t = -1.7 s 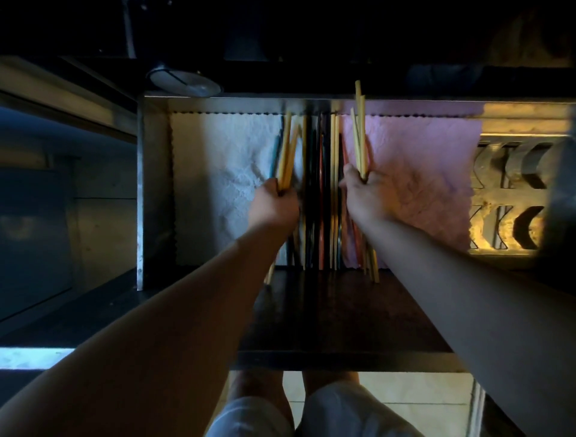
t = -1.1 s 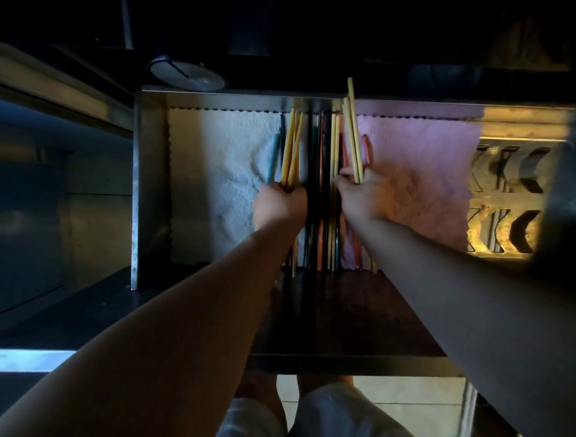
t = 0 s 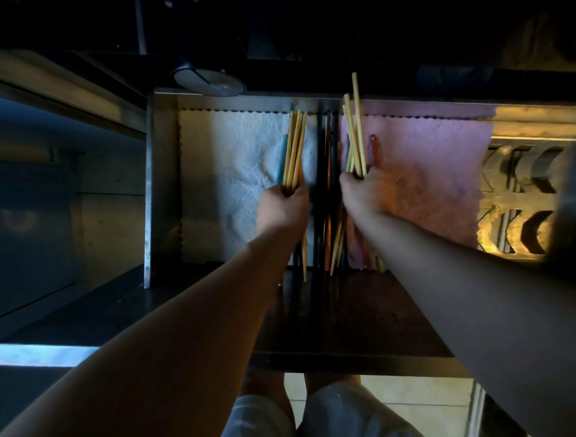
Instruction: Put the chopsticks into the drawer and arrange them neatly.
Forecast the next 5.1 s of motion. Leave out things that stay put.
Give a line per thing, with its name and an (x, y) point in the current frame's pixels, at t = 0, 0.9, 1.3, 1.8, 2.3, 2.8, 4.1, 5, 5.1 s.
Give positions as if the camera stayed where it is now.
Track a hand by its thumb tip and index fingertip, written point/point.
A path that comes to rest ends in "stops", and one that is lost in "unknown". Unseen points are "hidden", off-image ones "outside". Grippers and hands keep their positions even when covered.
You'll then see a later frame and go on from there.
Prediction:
bunch of wooden chopsticks: (291, 192) (292, 194) (303, 194) (297, 194) (259, 194) (261, 197) (262, 198) (286, 200) (296, 200)
bunch of pale bamboo chopsticks: (362, 180) (365, 187) (364, 189) (355, 188) (338, 182) (337, 179) (327, 180) (382, 188) (383, 192)
left hand: (300, 189)/(304, 201) (312, 191)/(300, 193) (324, 193)/(309, 194) (321, 192)/(306, 195) (264, 187)/(267, 188) (269, 198)/(274, 198) (269, 197)/(273, 191) (298, 195)/(304, 198) (308, 193)/(314, 195)
right hand: (343, 170)/(354, 174) (351, 176)/(352, 179) (352, 176)/(355, 179) (334, 176)/(340, 182) (322, 173)/(330, 170) (317, 170)/(328, 171) (312, 174)/(325, 174) (359, 165)/(365, 182) (360, 170)/(364, 182)

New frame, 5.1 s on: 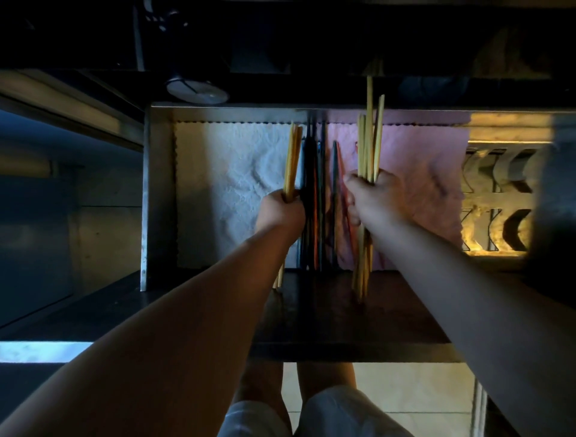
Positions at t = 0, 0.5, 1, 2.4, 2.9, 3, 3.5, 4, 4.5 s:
bunch of wooden chopsticks: (287, 204) (298, 204) (225, 208) (191, 189) (191, 190) (193, 190) (192, 190) (191, 190) (186, 191)
bunch of pale bamboo chopsticks: (367, 194) (363, 200) (288, 205) (240, 190) (237, 190) (237, 190) (237, 191) (234, 190) (228, 191)
left hand: (298, 197)/(304, 199) (314, 199)/(317, 194) (229, 195)/(237, 199) (220, 223)/(207, 181) (210, 220)/(216, 183) (210, 224)/(215, 185) (217, 219)/(229, 171) (214, 220)/(197, 166) (215, 217)/(220, 174)
right hand: (346, 174)/(350, 184) (344, 176)/(338, 187) (269, 195)/(263, 200) (237, 182)/(256, 163) (238, 166)/(241, 182) (240, 169)/(244, 187) (246, 181)/(254, 178) (237, 177)/(248, 159) (242, 174)/(246, 155)

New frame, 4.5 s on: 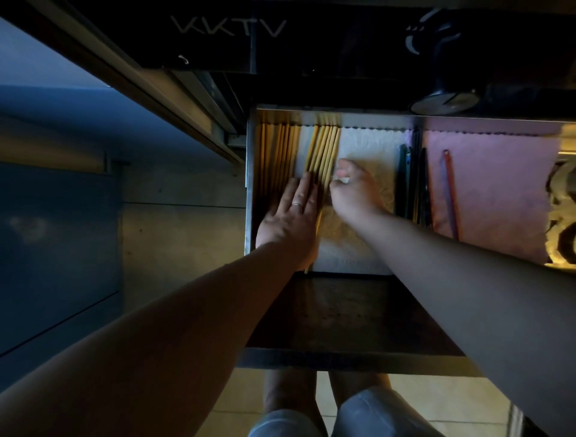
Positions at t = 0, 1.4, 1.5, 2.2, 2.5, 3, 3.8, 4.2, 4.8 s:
pair of black chopsticks: hidden hidden hidden hidden hidden hidden (388, 207) (379, 208) (375, 208)
pair of black chopsticks: hidden hidden hidden hidden hidden (417, 199) (416, 201) (410, 200) (432, 193)
left hand: (304, 221)/(312, 178) (307, 219)/(318, 172) (304, 224)/(310, 174) (306, 224)/(317, 180) (342, 225)/(350, 186) (420, 209)/(398, 198) (398, 207)/(397, 211) (388, 203)/(395, 209) (378, 213)/(383, 206)
right hand: (335, 179)/(335, 160) (328, 171)/(329, 150) (328, 173)/(328, 151) (350, 180)/(348, 159) (392, 189)/(385, 170) (449, 217)/(438, 213) (421, 199)/(415, 192) (406, 185)/(412, 181) (424, 186)/(426, 190)

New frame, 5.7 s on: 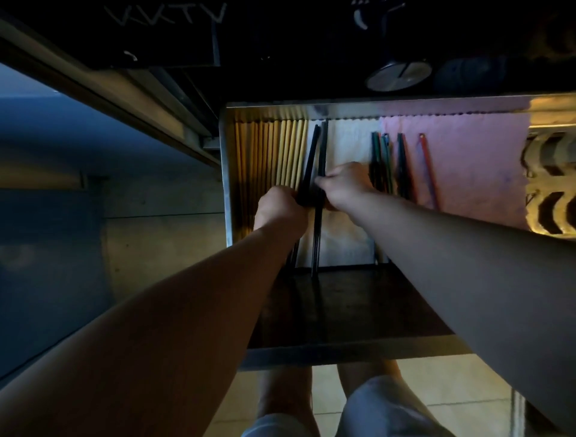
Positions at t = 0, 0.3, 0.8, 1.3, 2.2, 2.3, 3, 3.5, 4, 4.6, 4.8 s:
dark green chopsticks: (376, 196) (376, 196) (376, 196) (376, 196) (374, 197) (373, 197) (373, 197) (367, 201) (366, 200) (346, 200) (341, 202)
left hand: (304, 203)/(302, 199) (299, 202)/(295, 193) (293, 226)/(306, 177) (293, 231)/(304, 182) (392, 208)/(374, 198) (390, 209)/(372, 201) (384, 209)/(374, 211) (396, 203)/(387, 208) (389, 202)/(381, 203) (360, 203)/(369, 200) (353, 211)/(359, 203)
right hand: (315, 174)/(321, 176) (309, 178)/(314, 181) (324, 187)/(321, 182) (319, 199)/(313, 188) (424, 209)/(411, 199) (429, 207)/(419, 197) (439, 187)/(436, 177) (421, 200)/(418, 192) (417, 201)/(415, 193) (407, 196)/(393, 184) (391, 189)/(382, 176)

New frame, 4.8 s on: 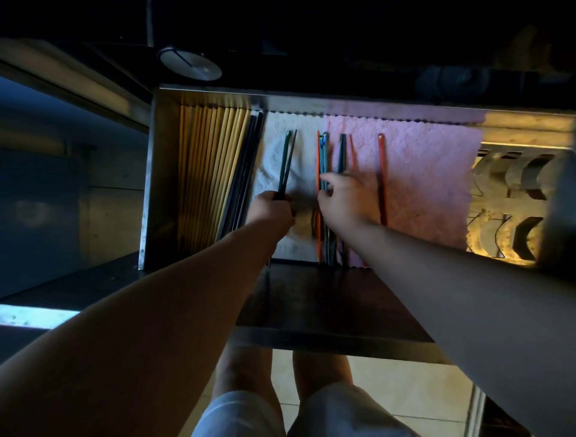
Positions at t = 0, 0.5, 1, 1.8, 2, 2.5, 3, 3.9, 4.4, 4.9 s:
dark green chopsticks: (281, 196) (281, 196) (284, 195) (337, 196) (340, 195) (303, 191) (331, 196) (266, 187) stops
light blue chopstick: (325, 196) (322, 193) (332, 192) (408, 196) (413, 199) (401, 205) (401, 208) (288, 195) (284, 195) (291, 193)
light blue chopstick: (328, 196) (325, 193) (335, 189) (415, 193) (416, 199) (407, 198) (405, 200) (292, 185) (290, 185) (296, 183)
orange chopstick: (319, 196) (319, 196) (319, 196) (319, 196) (319, 196) (319, 196) (353, 190) stops
left hand: (284, 205)/(293, 199) (283, 203)/(292, 196) (286, 203)/(297, 196) (349, 197)/(337, 206) (353, 197)/(346, 212) (328, 197)/(317, 199) (352, 194)/(349, 208) (260, 209)/(255, 192) (235, 220)/(254, 175) (238, 228)/(256, 182)
right hand: (321, 188)/(318, 175) (325, 177)/(338, 161) (321, 167)/(337, 161) (431, 164)/(416, 169) (419, 166)/(409, 179) (398, 186)/(383, 187) (387, 185)/(380, 191) (281, 189)/(276, 190) (270, 191)/(269, 174) (269, 184)/(274, 170)

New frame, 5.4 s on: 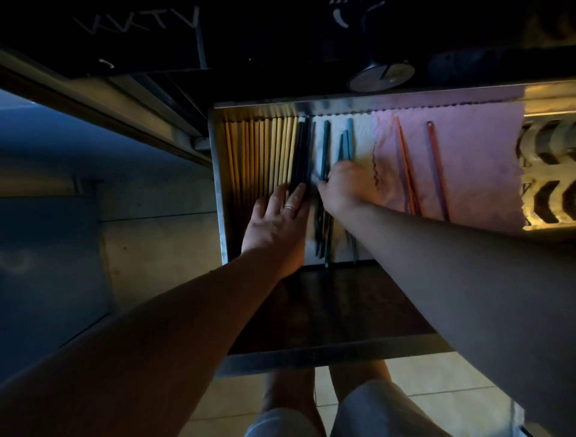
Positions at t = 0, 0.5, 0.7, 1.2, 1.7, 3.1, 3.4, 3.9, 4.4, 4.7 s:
dark green chopsticks: (322, 191) (325, 189) (318, 190) (322, 191) (319, 190) (310, 190) stops
light blue chopstick: (350, 194) (350, 194) (350, 194) (350, 194) (350, 194) (350, 194) (349, 196) (334, 200) (319, 197) (319, 197)
light blue chopstick: (352, 184) (352, 184) (352, 184) (352, 184) (352, 184) (352, 184) (352, 183) (351, 183) (340, 185) (326, 199)
left hand: (299, 236)/(312, 185) (290, 233)/(310, 191) (289, 231)/(307, 188) (308, 229)/(329, 182) (310, 223)/(327, 186) (325, 225)/(335, 195) (353, 214)/(338, 220) (337, 215)/(328, 222) (319, 216)/(309, 219) (312, 217)/(299, 215)
right hand: (322, 175)/(334, 174) (324, 172)/(333, 173) (307, 172)/(318, 174) (340, 177)/(338, 174) (329, 173)/(344, 171) (364, 178)/(362, 179) (356, 185)/(356, 185) (351, 185)/(356, 196) (331, 183)/(343, 191) (328, 203)/(331, 206)

